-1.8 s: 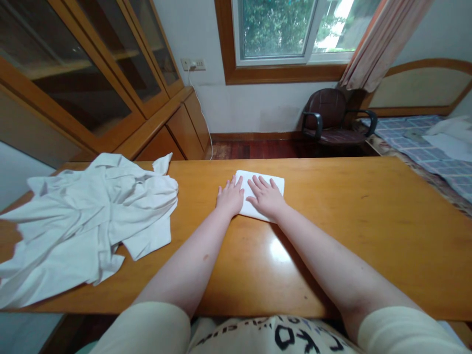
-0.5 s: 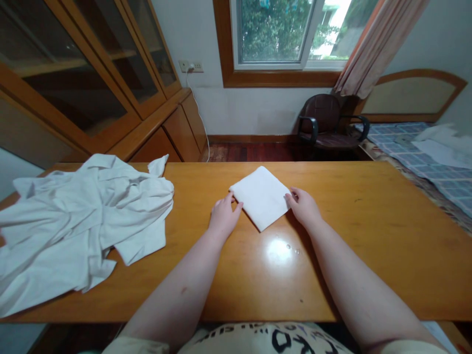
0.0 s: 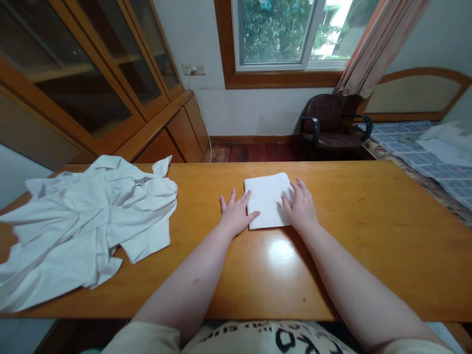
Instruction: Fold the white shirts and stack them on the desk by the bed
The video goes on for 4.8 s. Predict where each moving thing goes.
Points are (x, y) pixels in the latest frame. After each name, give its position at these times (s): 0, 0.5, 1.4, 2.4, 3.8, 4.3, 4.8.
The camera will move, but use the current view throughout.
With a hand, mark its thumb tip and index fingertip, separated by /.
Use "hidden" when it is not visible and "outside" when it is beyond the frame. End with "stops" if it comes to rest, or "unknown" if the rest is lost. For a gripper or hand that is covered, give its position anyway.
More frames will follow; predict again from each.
folded white shirt: (268, 201) (282, 205) (364, 196) (386, 199) (396, 199) stops
left hand: (259, 212)/(251, 191) (248, 203)/(244, 191) (247, 205)/(243, 192) (246, 205)/(242, 193) (150, 193)/(145, 184) (99, 220)/(91, 228) (64, 189)/(56, 190)
right hand: (283, 196)/(290, 184) (264, 205)/(274, 188) (349, 196)/(353, 182) (371, 198)/(376, 186) (287, 191)/(292, 201) stops

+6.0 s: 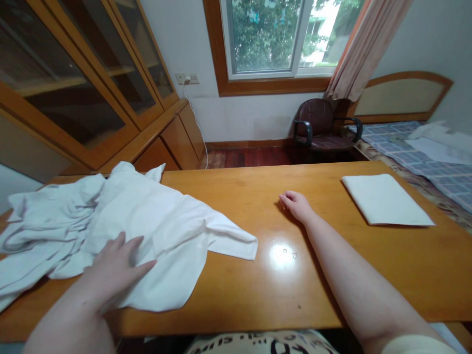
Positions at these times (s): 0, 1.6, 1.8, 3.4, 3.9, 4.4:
white button-up collared shirt: (156, 234) (223, 224) (225, 223) (261, 224) (261, 223) (261, 219)
left hand: (153, 257)/(143, 242) (180, 202)/(169, 195) (176, 208)/(169, 210) (231, 202)/(224, 188) (216, 195)/(216, 194) (209, 195)/(219, 188)
right hand: (279, 196)/(284, 205) (279, 198)/(277, 197) (272, 207)/(269, 194) (274, 194)/(269, 198) (280, 191)/(283, 194) unknown

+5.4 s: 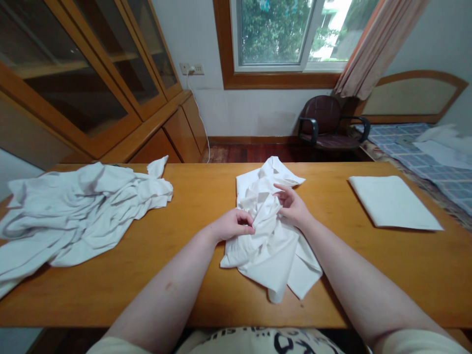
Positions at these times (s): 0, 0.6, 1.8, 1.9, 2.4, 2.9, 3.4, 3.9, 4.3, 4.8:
white button-up collared shirt: (271, 229) (270, 229) (277, 205) (277, 205) (276, 206) (272, 203) (269, 203) (269, 206) (256, 206) (255, 207)
left hand: (256, 233)/(252, 230) (251, 222)/(246, 219) (177, 179)/(172, 179) (212, 185)/(199, 173) (224, 204)/(224, 202) (194, 190)/(193, 183) (238, 215)/(238, 201) (230, 199)/(230, 202) (196, 186)/(198, 186) (211, 188)/(214, 190)
right hand: (272, 211)/(273, 195) (280, 205)/(275, 193) (336, 177)/(340, 173) (305, 182)/(314, 170) (302, 184)/(304, 186) unknown

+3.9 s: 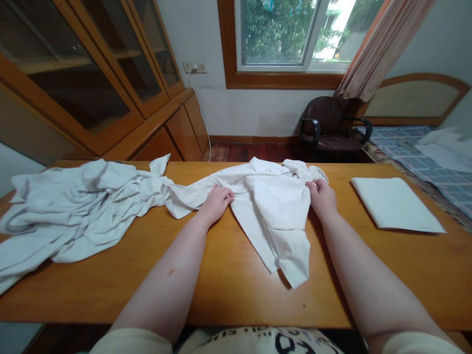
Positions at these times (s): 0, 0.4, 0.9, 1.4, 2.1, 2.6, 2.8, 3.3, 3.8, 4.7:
white button-up collared shirt: (271, 206) (258, 206) (258, 206) (259, 205) (263, 202) (262, 202) (262, 202) (265, 204) (265, 206) (263, 217)
left hand: (232, 198)/(233, 201) (198, 185)/(201, 184) (214, 186)/(217, 188) (217, 201)/(223, 185) (232, 203)/(230, 188) (230, 202)/(228, 187) (235, 208)/(228, 187) (230, 213)/(226, 188) (222, 214)/(223, 192) (229, 258)/(241, 213)
right hand: (307, 183)/(308, 186) (316, 184)/(317, 186) (295, 190)/(298, 197) (291, 192)/(293, 190) (304, 188)/(307, 187) (297, 188)/(298, 186) (302, 185)/(300, 188) (315, 187)/(317, 193) (321, 185)/(323, 191) (318, 188)/(320, 192)

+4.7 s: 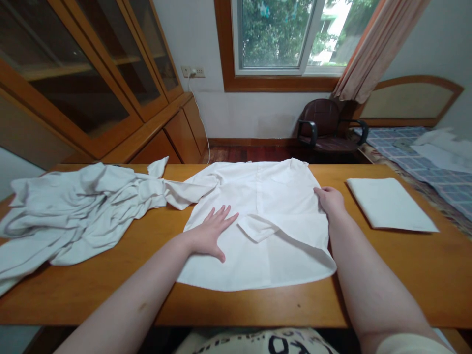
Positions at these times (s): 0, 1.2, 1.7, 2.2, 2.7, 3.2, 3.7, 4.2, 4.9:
white button-up collared shirt: (260, 218) (258, 220) (258, 223) (259, 222) (259, 224) (259, 224) (261, 226) (261, 228) (261, 235)
left hand: (225, 260)/(237, 215) (273, 254)/(278, 259) (265, 237)/(266, 214) unknown
right hand: (314, 189)/(316, 193) (313, 189)/(314, 193) (310, 192)/(313, 195) (315, 216)/(314, 213) (335, 250)/(346, 255) (339, 261)/(349, 268) (341, 235)/(351, 240) (283, 193)/(289, 182) (287, 203)/(303, 189)

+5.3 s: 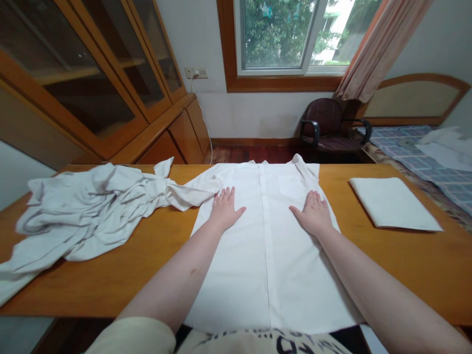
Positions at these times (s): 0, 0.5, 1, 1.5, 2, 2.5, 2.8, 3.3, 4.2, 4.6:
right hand: (292, 205)/(312, 192) (296, 217)/(312, 202) unknown

